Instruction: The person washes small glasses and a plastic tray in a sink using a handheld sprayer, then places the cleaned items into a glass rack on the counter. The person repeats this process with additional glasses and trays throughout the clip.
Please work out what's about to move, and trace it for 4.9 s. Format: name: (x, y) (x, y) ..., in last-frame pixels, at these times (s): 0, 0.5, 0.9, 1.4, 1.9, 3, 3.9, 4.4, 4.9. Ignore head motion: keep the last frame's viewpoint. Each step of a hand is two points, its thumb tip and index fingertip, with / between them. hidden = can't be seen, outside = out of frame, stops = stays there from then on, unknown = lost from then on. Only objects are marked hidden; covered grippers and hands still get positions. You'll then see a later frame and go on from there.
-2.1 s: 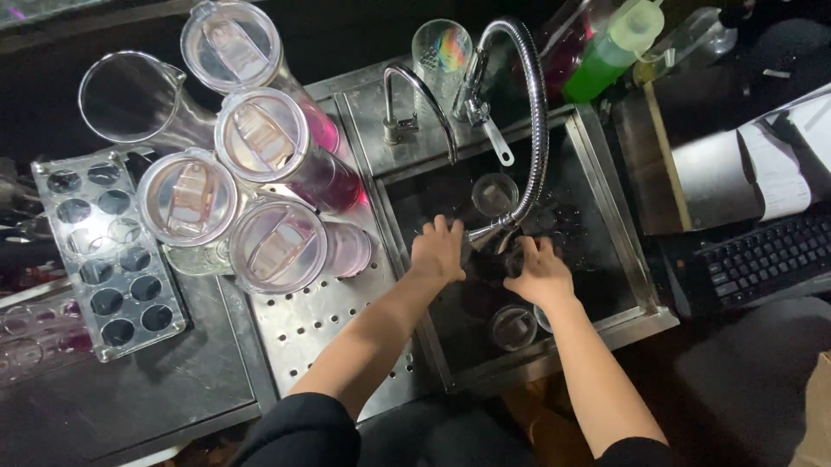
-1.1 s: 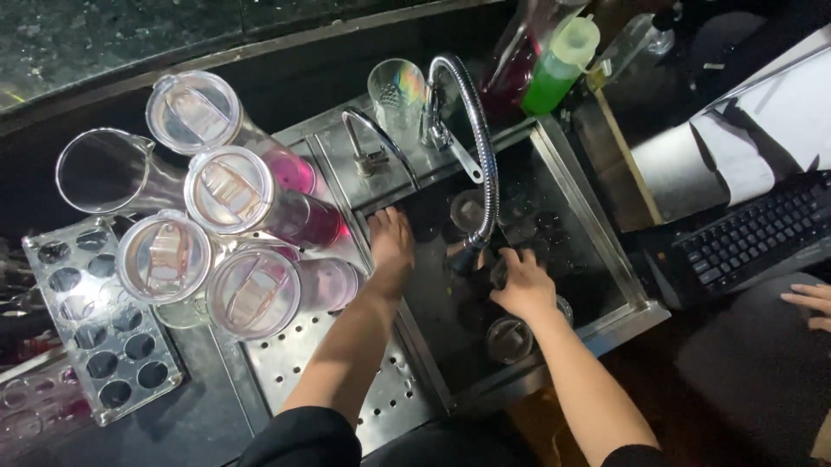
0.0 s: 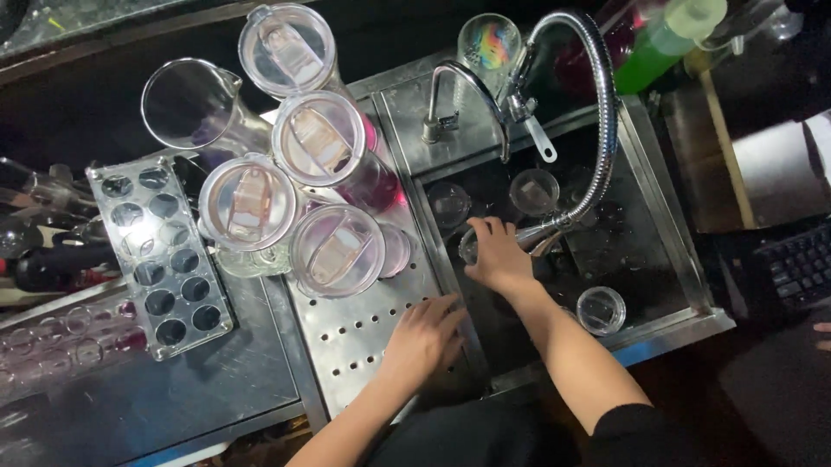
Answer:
clear lidded carafe: (551, 330) (551, 330) (548, 313) (554, 300) (552, 309) (513, 310) (473, 293) (475, 300) (473, 304)
clear lidded carafe: (600, 310) (600, 310) (600, 310) (600, 310) (600, 310) (600, 310) (600, 310) (600, 310) (581, 308)
left hand: (455, 340)/(464, 311) (462, 340)/(471, 315) (466, 357)/(472, 330) (461, 364)/(465, 336) (459, 361)/(463, 334) (464, 362)/(468, 332) (457, 366)/(464, 339) (459, 369)/(468, 345) (475, 368)/(483, 345)
right hand: (470, 269)/(471, 224) (519, 310)/(534, 270) (532, 333)/(531, 271) (539, 319)/(552, 283) (566, 332)/(555, 315) (505, 334)/(499, 298) (464, 314)/(453, 281) (485, 296)/(483, 284) (556, 323)/(568, 283)

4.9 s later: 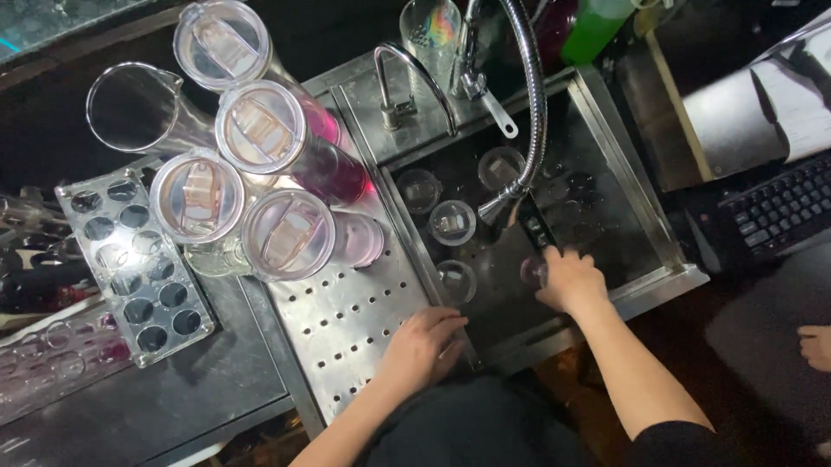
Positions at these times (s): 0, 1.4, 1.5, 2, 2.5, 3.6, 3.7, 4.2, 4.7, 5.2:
clear lidded carafe: (556, 274) (510, 287) stops
rack filled with shot glasses: (564, 208) (556, 203) (560, 200) (564, 197) (570, 205) (582, 347) (549, 351) (330, 360) (150, 412) (66, 420)
left hand: (457, 343)/(463, 320) (454, 337)/(462, 314) (455, 337)/(463, 313) (453, 332)/(464, 315) (459, 341)/(471, 323) (433, 392)/(440, 367) (411, 385)/(417, 361) (259, 397)/(261, 396) (119, 457)/(119, 451) outside/(45, 459)
right hand: (537, 293)/(547, 253) (585, 230)/(576, 209) (589, 228)/(577, 208) (576, 220)/(576, 203) (579, 252)/(579, 240) (598, 419)/(615, 395) (623, 414)/(607, 376) (430, 339)/(418, 333) (236, 364)/(231, 358) (151, 379)/(162, 367)

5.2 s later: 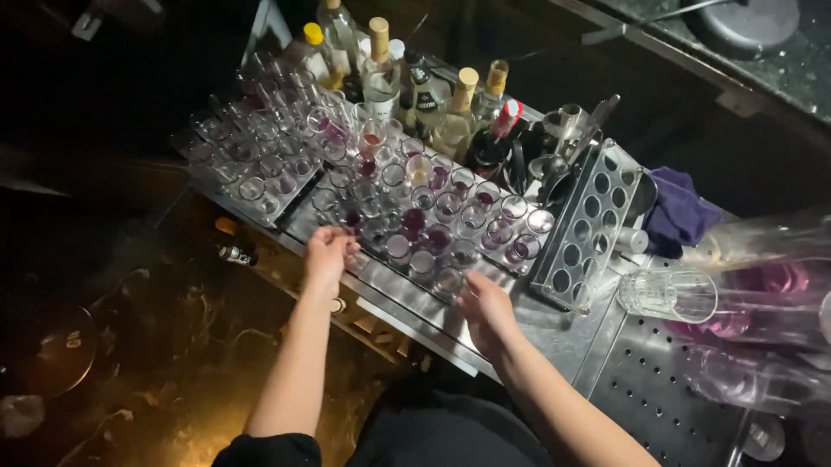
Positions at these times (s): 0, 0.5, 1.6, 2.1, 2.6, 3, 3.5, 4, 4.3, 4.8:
rack filled with shot glasses: (400, 236) (379, 226) (373, 232) stops
left hand: (345, 241)/(345, 233) (323, 224)/(324, 218) (480, 378)/(484, 363) (592, 448)/(597, 432) outside outside outside outside outside outside
right hand: (467, 277)/(466, 273) (458, 257)/(456, 250) (542, 309)/(527, 311) outside/(639, 456) outside outside outside outside outside outside

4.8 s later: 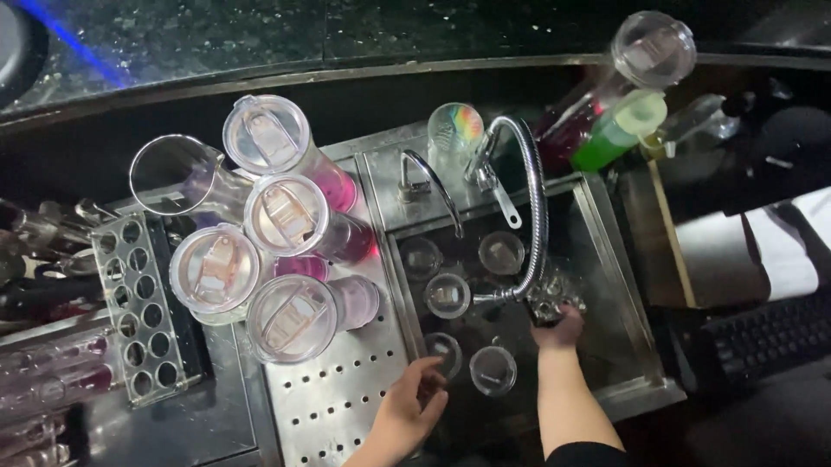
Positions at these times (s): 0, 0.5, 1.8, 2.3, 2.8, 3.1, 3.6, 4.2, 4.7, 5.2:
rack filled with shot glasses: (552, 283) (561, 306) (579, 381) (509, 373) (456, 367) (330, 403) (379, 371) (420, 371) (401, 371) (294, 357)
empty twelve-hole acrylic rack: (140, 309) (140, 309) (140, 309) (140, 309) (140, 309) (140, 309) (140, 309) (155, 315) (36, 431) outside
left hand: (443, 394)/(440, 363) (448, 412)/(455, 392) outside/(431, 466) outside/(426, 443) (350, 451)/(346, 423) outside/(273, 455) outside (183, 377)/(186, 380) outside outside
right hand: (560, 307)/(559, 294) (571, 344)/(573, 336) outside/(600, 465) unknown

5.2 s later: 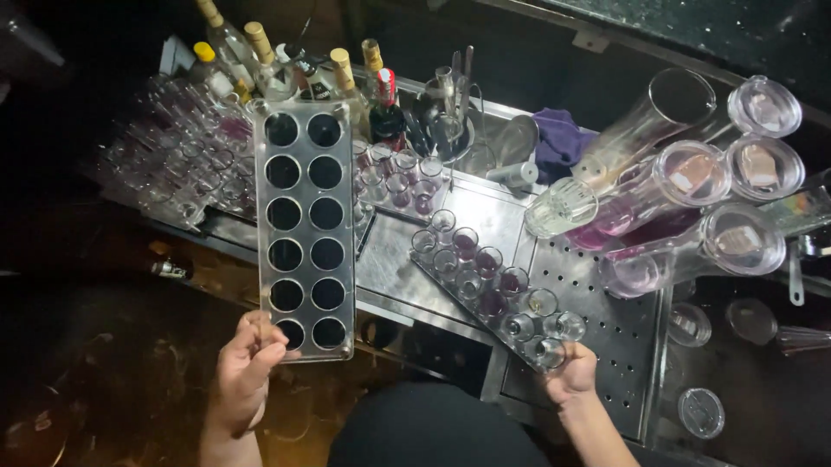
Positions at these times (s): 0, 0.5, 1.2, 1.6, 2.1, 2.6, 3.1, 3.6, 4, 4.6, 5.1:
rack filled with shot glasses: (496, 288) (517, 323) (458, 305) (323, 270) (300, 253) (314, 254) (504, 356) (500, 261) (473, 263) (490, 259) (490, 259)
empty twelve-hole acrylic rack: (305, 230) (313, 223) (158, 261) (113, 263) (112, 232) (141, 241) (156, 201) (287, 179) (304, 202) (338, 229) (351, 237)
left hand: (279, 346)/(284, 344) (281, 337)/(288, 332) (186, 392)/(196, 383) (157, 361)/(163, 357) (140, 326)/(144, 326) (151, 340)/(159, 342) (165, 318)/(168, 321) (253, 284)/(255, 284) (257, 298)/(263, 299) (285, 314)/(295, 315) (296, 323)/(303, 326)
right hand: (561, 350)/(565, 352) (584, 390)/(573, 371) (533, 351)/(517, 338) (387, 298)/(380, 291) (351, 280)/(353, 279) (356, 299)/(357, 268) (574, 405)/(537, 397) (491, 335)/(500, 319) (441, 330)/(448, 320) (441, 337)/(442, 338) (468, 358)/(469, 359)

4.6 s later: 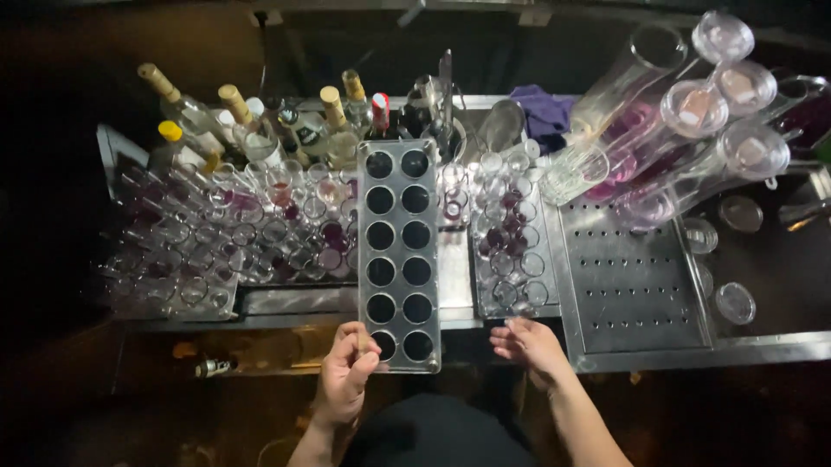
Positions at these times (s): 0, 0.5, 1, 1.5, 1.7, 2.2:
empty twelve-hole acrylic rack: (399, 254) (421, 257) (474, 254) (517, 287) (429, 309) (62, 454)
left hand: (372, 356)/(379, 353) (390, 359)/(393, 360) (446, 357)/(449, 355) (449, 381)/(459, 382) (380, 437)/(391, 433) outside
right hand: (507, 321)/(503, 322) (551, 328)/(551, 330) (584, 335)/(579, 306) (529, 339)/(526, 338) (459, 368)/(466, 372) (127, 455)/(118, 454)

